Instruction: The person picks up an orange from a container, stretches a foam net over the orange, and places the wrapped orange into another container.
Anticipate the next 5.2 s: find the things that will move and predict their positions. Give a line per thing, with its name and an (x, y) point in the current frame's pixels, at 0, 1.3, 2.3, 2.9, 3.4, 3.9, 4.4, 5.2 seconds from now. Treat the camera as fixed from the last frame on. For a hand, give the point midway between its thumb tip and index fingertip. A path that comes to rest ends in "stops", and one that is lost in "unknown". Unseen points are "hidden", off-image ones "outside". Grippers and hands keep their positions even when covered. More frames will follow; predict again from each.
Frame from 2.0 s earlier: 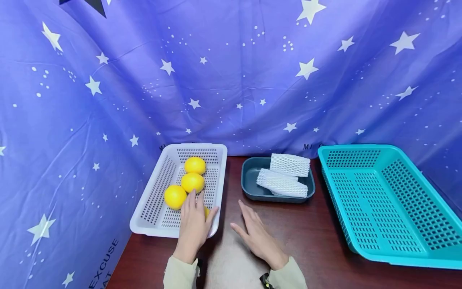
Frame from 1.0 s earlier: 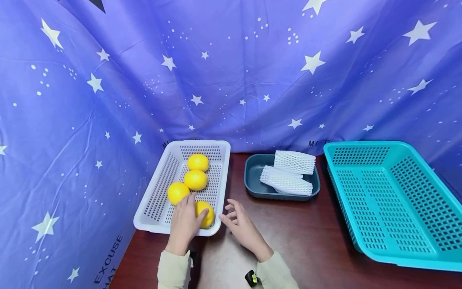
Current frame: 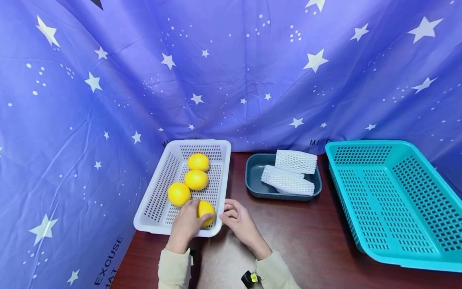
orange: (204, 214) (204, 214) (204, 208) (201, 201) (205, 202) (221, 206) (235, 208) (251, 209)
left hand: (211, 210) (212, 206) (211, 204) (207, 198) (212, 199) (228, 203) (243, 207) (255, 210)
right hand: (226, 209) (226, 209) (226, 209) (227, 208) (230, 208) (240, 201) (247, 204) (260, 208)

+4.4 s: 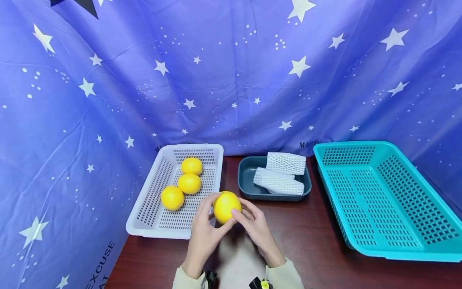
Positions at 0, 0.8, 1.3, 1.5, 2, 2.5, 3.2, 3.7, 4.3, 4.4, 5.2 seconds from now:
orange: (227, 208) (243, 209) (251, 214) (253, 216) (261, 221) (262, 224) stops
left hand: (235, 207) (247, 210) (256, 215) (260, 217) (266, 221) (267, 226) stops
right hand: (240, 205) (252, 208) (259, 213) (262, 214) (269, 220) (271, 224) (274, 227) (274, 227) (282, 208) (284, 203) (298, 190)

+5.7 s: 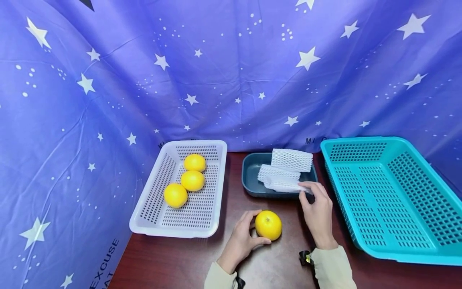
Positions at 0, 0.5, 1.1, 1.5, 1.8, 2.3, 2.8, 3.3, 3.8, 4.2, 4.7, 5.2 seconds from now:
white foam net sleeve: (286, 185) (287, 188) (285, 193) (285, 195) (286, 195) (283, 195) (271, 202) (264, 206) (279, 223) (270, 233) (269, 234) (275, 239)
left hand: (273, 227) (273, 227) (274, 228) (276, 231) (276, 228) (276, 229) (278, 221) (272, 217) (274, 220) (275, 221) (270, 218) (265, 220)
right hand: (308, 189) (310, 194) (310, 200) (310, 202) (310, 203) (306, 204) (293, 213) (286, 216) (292, 209) (286, 210) (284, 212) (283, 213)

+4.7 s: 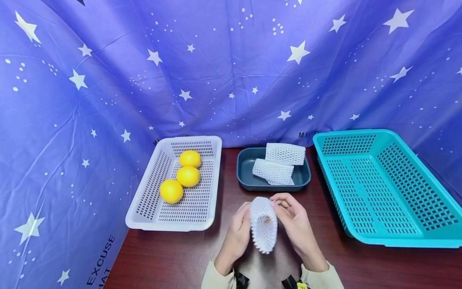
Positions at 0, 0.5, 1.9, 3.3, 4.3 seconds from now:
white foam net sleeve: (263, 224) (269, 228) (266, 213) stops
left hand: (265, 208) (260, 211) (258, 210) (257, 213) (252, 211)
right hand: (277, 203) (276, 204) (283, 204) (288, 212) (287, 210)

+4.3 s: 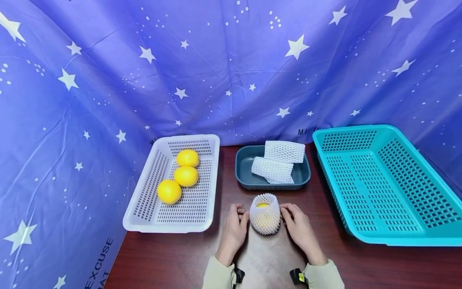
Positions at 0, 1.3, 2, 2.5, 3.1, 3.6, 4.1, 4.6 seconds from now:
orange: (265, 218) (265, 218) (265, 215) (266, 215) (268, 212) (268, 210) (271, 206) (282, 204)
white foam net sleeve: (265, 214) (265, 218) (265, 216) (266, 216) (268, 213) (268, 211) (271, 207) (282, 206)
left hand: (252, 211) (268, 219) (267, 215) (263, 212) (262, 208) (263, 206) (268, 206) (278, 205)
right hand: (287, 209) (275, 218) (276, 215) (276, 210) (278, 208) (276, 206) (279, 201) (289, 200)

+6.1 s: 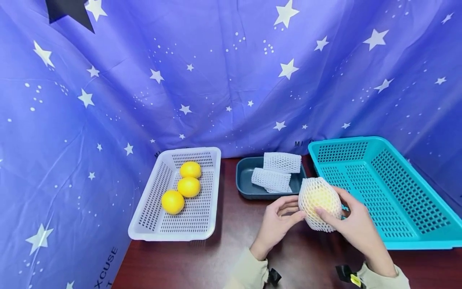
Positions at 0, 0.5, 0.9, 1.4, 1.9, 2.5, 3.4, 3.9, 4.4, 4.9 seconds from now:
orange: (321, 204) (334, 205) (348, 202) (367, 187) (374, 176) (359, 171) (346, 176) (345, 172) (348, 170) (358, 170)
white foam net sleeve: (320, 204) (333, 205) (347, 203) (366, 188) (372, 177) (357, 173) (345, 177) (343, 173) (346, 170) (358, 170)
left hand: (310, 206) (324, 209) (334, 213) (343, 212) (348, 215) (348, 215) (348, 215) (349, 215) (345, 214) (320, 209)
right hand: (328, 197) (341, 197) (355, 196) (375, 182) (382, 171) (368, 167) (354, 176) (359, 172) (356, 170) (338, 176)

